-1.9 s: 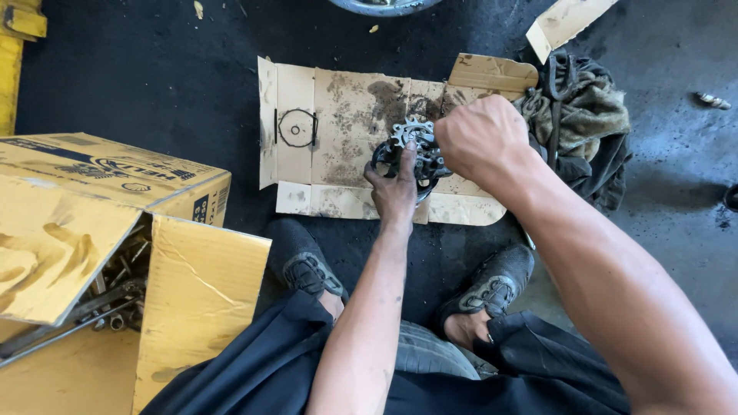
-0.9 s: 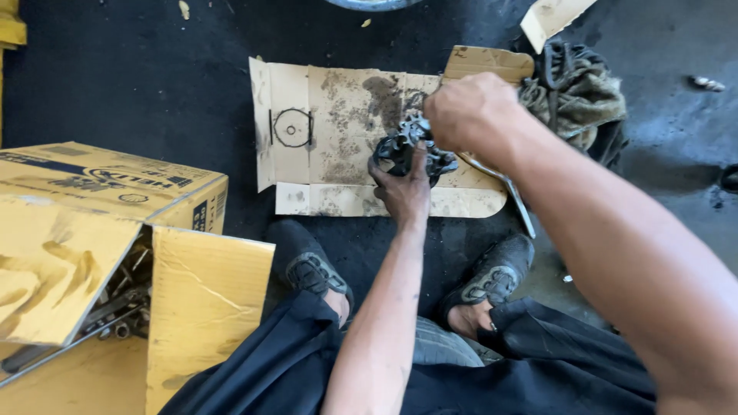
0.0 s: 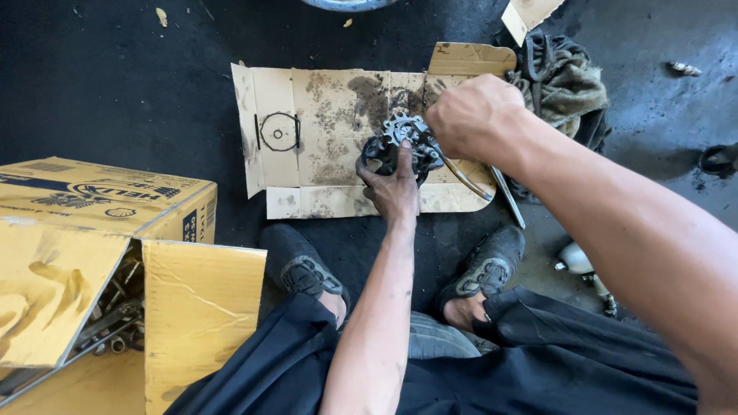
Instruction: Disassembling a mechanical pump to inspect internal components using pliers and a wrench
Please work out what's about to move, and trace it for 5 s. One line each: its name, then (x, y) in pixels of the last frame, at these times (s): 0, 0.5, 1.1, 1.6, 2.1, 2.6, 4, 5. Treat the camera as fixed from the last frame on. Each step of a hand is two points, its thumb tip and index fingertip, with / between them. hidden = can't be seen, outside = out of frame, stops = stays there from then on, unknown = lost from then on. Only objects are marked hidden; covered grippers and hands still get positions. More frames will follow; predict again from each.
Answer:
metal vane pump with black pulley: (402, 149) (402, 150) (403, 147) (410, 143) (411, 145) (409, 142) (417, 141) (557, 166)
pliers with yellowish handles: (450, 164) (466, 186) (486, 162) (500, 146) (517, 148) (478, 138) (514, 107) (614, 91)
left hand: (408, 145)/(360, 160) (407, 146)/(365, 158) (409, 147)/(366, 166) (418, 143)/(370, 155) (415, 144)/(368, 155) (415, 143)/(370, 163) (419, 122)/(394, 160) (534, 182)/(496, 183)
right hand: (453, 121)/(473, 140) (448, 144)/(458, 150) (442, 150)/(454, 150) (502, 157)/(519, 163) (524, 157)/(531, 163) (501, 152)/(514, 152) (508, 133)/(515, 132) (646, 150)/(590, 145)

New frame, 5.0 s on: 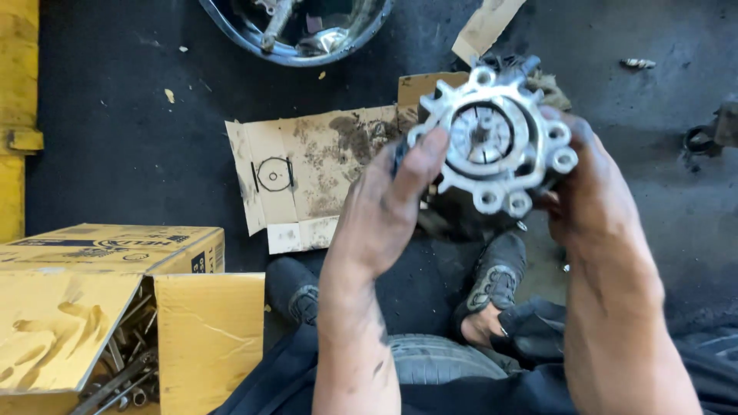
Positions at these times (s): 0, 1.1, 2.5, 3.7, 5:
metal vane pump with black pulley: (487, 144) (444, 211) (411, 189) (379, 158) (379, 151)
pliers with yellowish handles: (525, 78) (541, 140) (490, 139) (437, 140) (495, 163)
left hand: (434, 146)/(442, 169) (365, 210)/(425, 146) (364, 194)/(392, 125) (375, 148)/(348, 140) (371, 145)/(343, 147)
right hand: (562, 117)/(525, 126) (532, 192)/(527, 177) (470, 184)/(486, 152) (453, 143)/(447, 149) (507, 186)/(508, 176)

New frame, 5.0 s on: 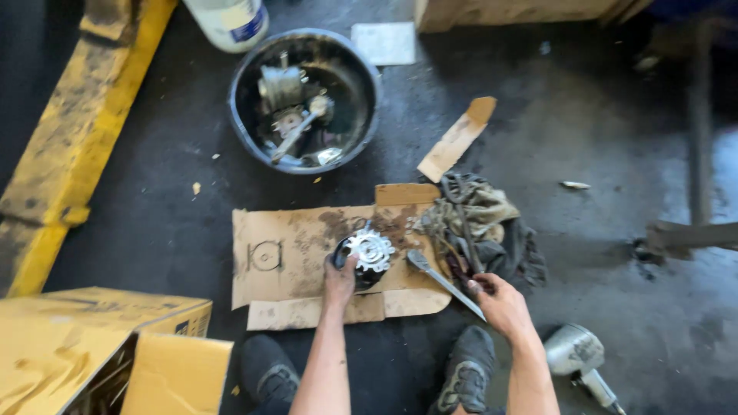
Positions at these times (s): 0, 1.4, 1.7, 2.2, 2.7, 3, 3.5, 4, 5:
metal vane pump with black pulley: (364, 256) (363, 244) stops
pliers with yellowish handles: (459, 267) (446, 249) stops
chrome ratchet wrench: (444, 282) (434, 272) stops
left hand: (357, 250)/(335, 252) (366, 224)/(336, 257) (364, 224)/(337, 258) (361, 221)/(340, 255) (359, 221)/(337, 254) (360, 222)/(338, 254) (361, 222)/(339, 254) (357, 222)/(337, 254) (355, 222)/(335, 250)
right hand: (472, 288)/(475, 280) (449, 299)/(449, 292) (448, 299)/(446, 292) stops

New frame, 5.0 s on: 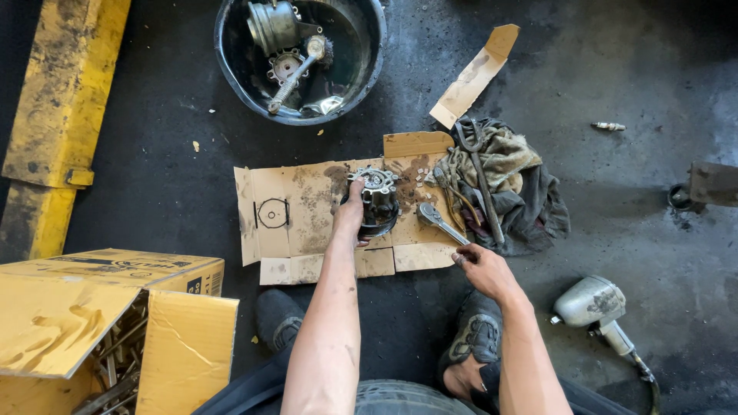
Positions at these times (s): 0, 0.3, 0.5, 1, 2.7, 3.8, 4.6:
metal vane pump with black pulley: (374, 198) (375, 199) (373, 198) (374, 200) (408, 209) (406, 217) (403, 214)
pliers with yellowish handles: (459, 201) (459, 201) (459, 201) (447, 182) (506, 248) (398, 215) (381, 203)
chrome ratchet wrench: (446, 227) (447, 228) (480, 245) stops
left hand: (365, 178)/(348, 208) (367, 178)/(350, 208) (367, 176)/(351, 207) (371, 178)/(349, 211) (395, 205)/(380, 231) (398, 206)/(374, 222) (400, 200)/(376, 220)
right hand: (459, 260)/(458, 253) (458, 260)/(458, 253) (463, 241)/(466, 235) (449, 209)/(462, 195) (478, 250)/(480, 254) (450, 233)/(442, 230) (453, 228)/(446, 225)

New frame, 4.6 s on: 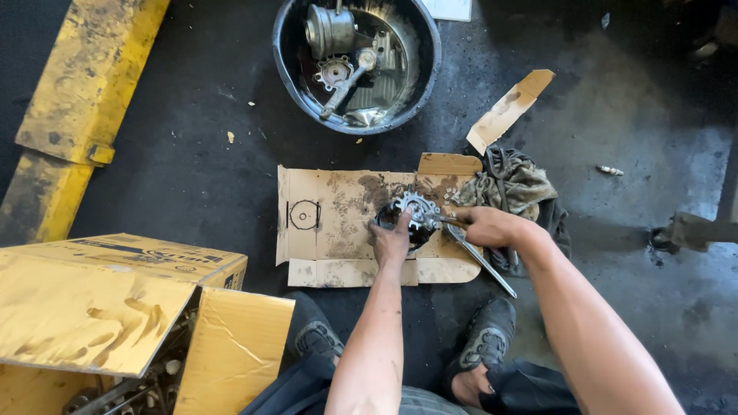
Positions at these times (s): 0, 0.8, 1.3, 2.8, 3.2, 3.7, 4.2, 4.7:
left hand: (410, 207)/(376, 222) (409, 198)/(377, 221) (412, 201)/(380, 221) (409, 204)/(376, 217) (411, 201)/(376, 219) (415, 200)/(376, 218) (420, 203)/(378, 217) (424, 200)/(386, 218)
right hand: (470, 243)/(458, 237) (462, 223)/(459, 220) (465, 221)/(469, 216) (467, 240)/(460, 237) (464, 231)/(457, 220) (469, 233)/(473, 231) (463, 219)/(463, 227) (470, 234)/(470, 226)

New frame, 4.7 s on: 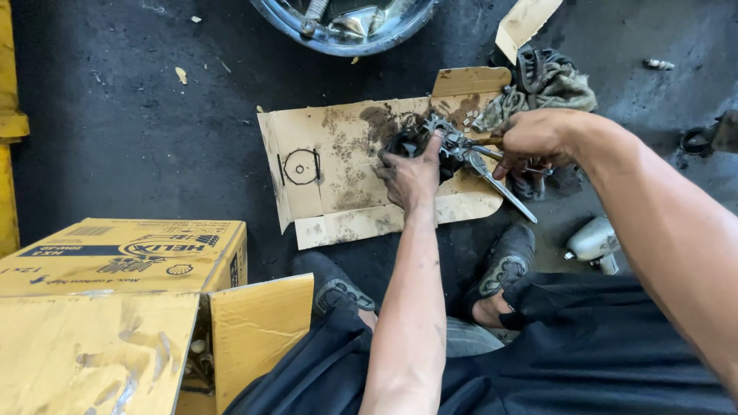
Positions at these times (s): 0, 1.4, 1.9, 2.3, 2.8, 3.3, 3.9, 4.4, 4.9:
pliers with yellowish handles: (484, 145) (480, 143) (486, 156) (486, 149) (489, 163) (484, 155) (480, 153) (480, 155) (482, 165)
left hand: (442, 132)/(391, 154) (447, 142)/(398, 167) (454, 144)/(405, 173) (452, 149)/(399, 173) (450, 149)/(398, 174) (446, 144)/(399, 173) (444, 148)/(395, 174) (442, 154)/(390, 175) (442, 161)/(388, 176)
right hand: (502, 176)/(498, 164) (506, 163)/(500, 172) (499, 157)/(487, 163) (496, 154)/(488, 158) (501, 162)/(489, 161) (500, 165)/(487, 160) (509, 179)/(499, 181) (508, 168)/(509, 179) (501, 164)/(490, 168)

